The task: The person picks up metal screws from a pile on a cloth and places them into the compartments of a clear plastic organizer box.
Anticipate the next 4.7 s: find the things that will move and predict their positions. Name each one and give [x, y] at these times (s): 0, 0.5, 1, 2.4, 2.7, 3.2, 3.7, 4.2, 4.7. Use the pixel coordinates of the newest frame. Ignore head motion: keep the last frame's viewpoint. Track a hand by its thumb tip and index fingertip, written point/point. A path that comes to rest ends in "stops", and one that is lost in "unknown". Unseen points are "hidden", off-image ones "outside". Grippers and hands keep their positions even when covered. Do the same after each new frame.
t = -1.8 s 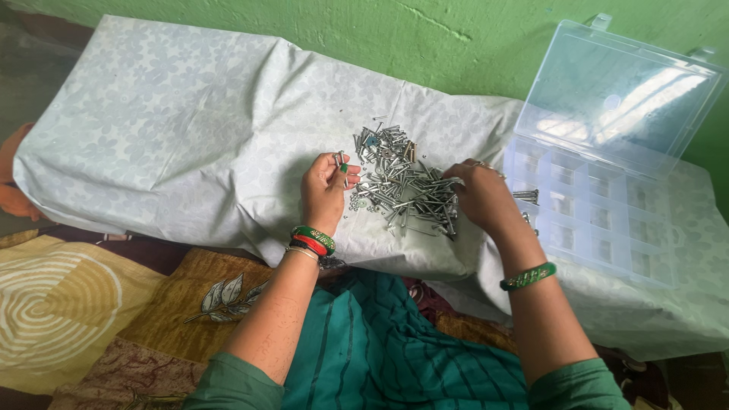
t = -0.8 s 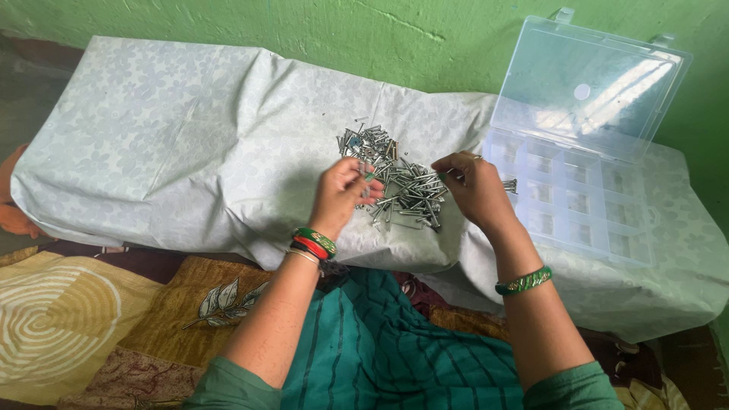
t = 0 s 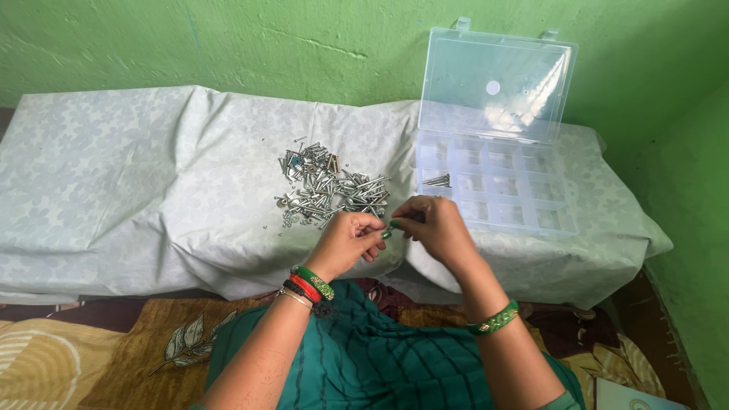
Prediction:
bunch of long steel screws: [386, 229] [442, 174] [437, 168] [438, 176] [440, 177] [433, 176] stops
left hand: [381, 235]/[386, 233] [422, 179]/[427, 168] [430, 178]/[431, 163] [427, 184]/[419, 184] [428, 183]/[429, 161] [311, 208]/[311, 194] [323, 207]/[321, 204] [313, 204]/[315, 194] [314, 203]/[311, 199]
right hand: [398, 224]/[397, 220] [464, 171]/[466, 169] [449, 163]/[450, 160] [447, 163]/[444, 167] [446, 167]/[442, 163] [369, 205]/[357, 190] [345, 230]/[336, 211] [346, 225]/[331, 204] [345, 219]/[330, 201]

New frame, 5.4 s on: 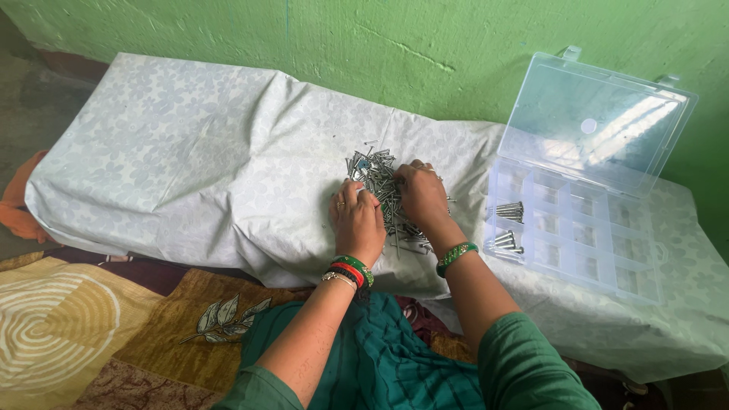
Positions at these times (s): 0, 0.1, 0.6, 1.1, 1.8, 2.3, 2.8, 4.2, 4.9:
bunch of short dark screws: hidden hidden [386, 206] [398, 213] [389, 211] [389, 208] [384, 205] [414, 217] [522, 291]
left hand: [376, 208]/[373, 203] [379, 207]/[376, 201] [384, 213]/[384, 207] [395, 220]/[396, 218] [393, 212]/[395, 216] [389, 212]/[395, 209] [382, 207]/[389, 206] [410, 226]/[415, 222] [519, 301]/[521, 299]
right hand: [404, 185]/[397, 176] [406, 187]/[402, 180] [419, 211]/[410, 200] [405, 214]/[402, 205] [429, 204]/[425, 192] [418, 202]/[414, 194] [426, 197]/[425, 190] [420, 222]/[420, 210] [529, 285]/[530, 279]

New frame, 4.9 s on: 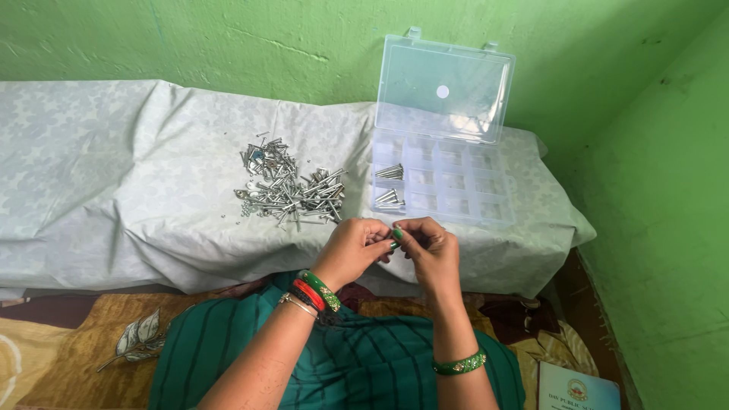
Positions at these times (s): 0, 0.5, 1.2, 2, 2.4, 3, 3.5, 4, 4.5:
bunch of short dark screws: [393, 237] [423, 232] [431, 194] [419, 215] [429, 204] hidden hidden hidden hidden
short dark screw: hidden hidden hidden hidden hidden hidden [434, 177] [429, 181] [419, 208]
left hand: [391, 246]/[394, 244] [415, 230]/[419, 223] [426, 196]/[431, 192] [386, 187]/[391, 183] [420, 197]/[424, 200] [410, 207]/[418, 215] [425, 188]/[433, 181] [422, 179]/[423, 179] [409, 198]/[409, 203]
right hand: [397, 231]/[398, 226] [430, 227]/[429, 222] [438, 189]/[438, 189] [427, 216]/[429, 214] [439, 198]/[448, 202] [455, 185]/[445, 188] [439, 172]/[435, 172] [438, 183]/[438, 186] [426, 210]/[424, 205]

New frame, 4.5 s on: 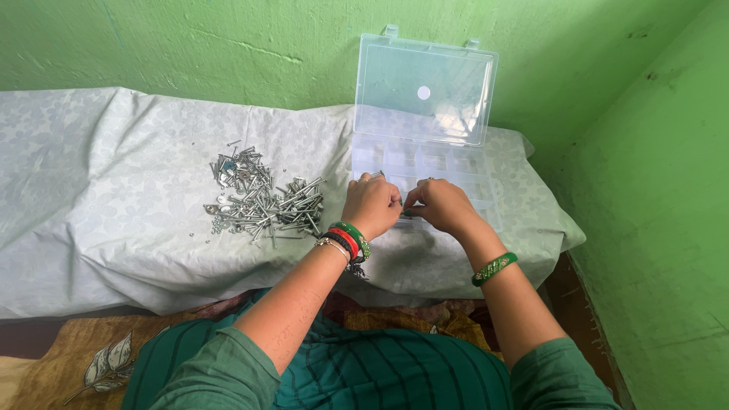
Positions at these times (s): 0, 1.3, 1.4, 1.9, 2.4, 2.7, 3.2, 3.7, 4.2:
short dark screw: [404, 213] [416, 190] [414, 192] [417, 190] [404, 208] [406, 207] hidden hidden hidden
left hand: [394, 203]/[394, 207] [400, 211]/[396, 217] [399, 211]/[396, 217] [393, 204]/[399, 198] [392, 204]/[397, 206] [394, 205]/[397, 209] [392, 205]/[395, 208] [300, 214]/[277, 180] [279, 216]/[251, 183]
right hand: [411, 215]/[409, 209] [426, 186]/[426, 181] [424, 188]/[426, 184] [424, 186]/[427, 186] [406, 208]/[412, 203] [411, 204]/[408, 202] [421, 202]/[408, 192] [420, 196]/[435, 170] [288, 236]/[314, 204]

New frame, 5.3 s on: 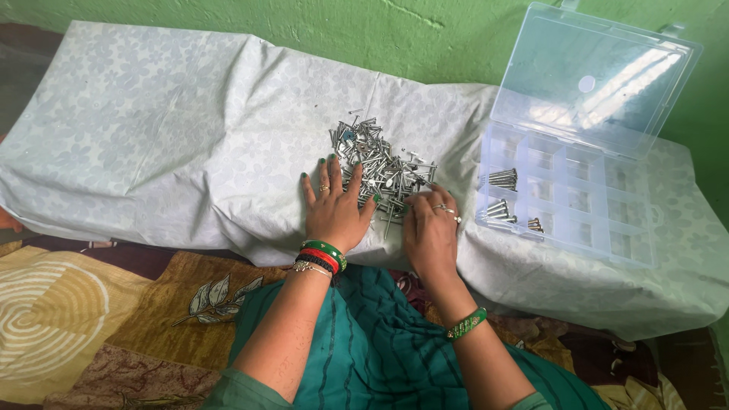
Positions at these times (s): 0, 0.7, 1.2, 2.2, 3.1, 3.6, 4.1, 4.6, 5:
small bunch of dark screws: hidden hidden hidden [366, 156] [358, 159] stops
left hand: [371, 198]/[357, 162] [372, 198]/[352, 160] [386, 186]/[402, 176] [358, 159]/[361, 147] [349, 156]/[355, 147] stops
right hand: [406, 211]/[407, 199] [391, 204]/[423, 179] [389, 210]/[422, 182] [387, 209]/[421, 182] [391, 207]/[421, 181] [394, 167]/[393, 151] [395, 162]/[398, 158] [375, 175]/[368, 171] [358, 182]/[363, 173]

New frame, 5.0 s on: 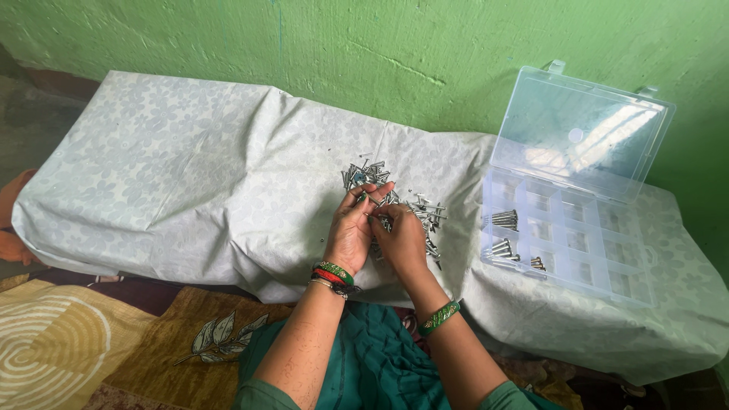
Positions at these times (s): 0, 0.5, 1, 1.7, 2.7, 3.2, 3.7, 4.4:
small bunch of dark screws: [371, 199] [374, 202] [403, 214] [517, 260] [583, 255] [558, 252] [558, 261] [560, 263]
left hand: [366, 197]/[373, 187] [370, 199]/[377, 191] [398, 209]/[401, 202] [502, 256]/[510, 248] [567, 270]/[570, 251] [565, 295]/[547, 277] [561, 291]/[547, 262] [559, 295]/[543, 269]
right hand: [373, 221]/[377, 212] [403, 210]/[410, 202] [441, 242]/[438, 233] [515, 262]/[521, 254] [599, 255]/[596, 247] [577, 251]/[573, 243] [569, 253]/[567, 249] [577, 260]/[563, 250]

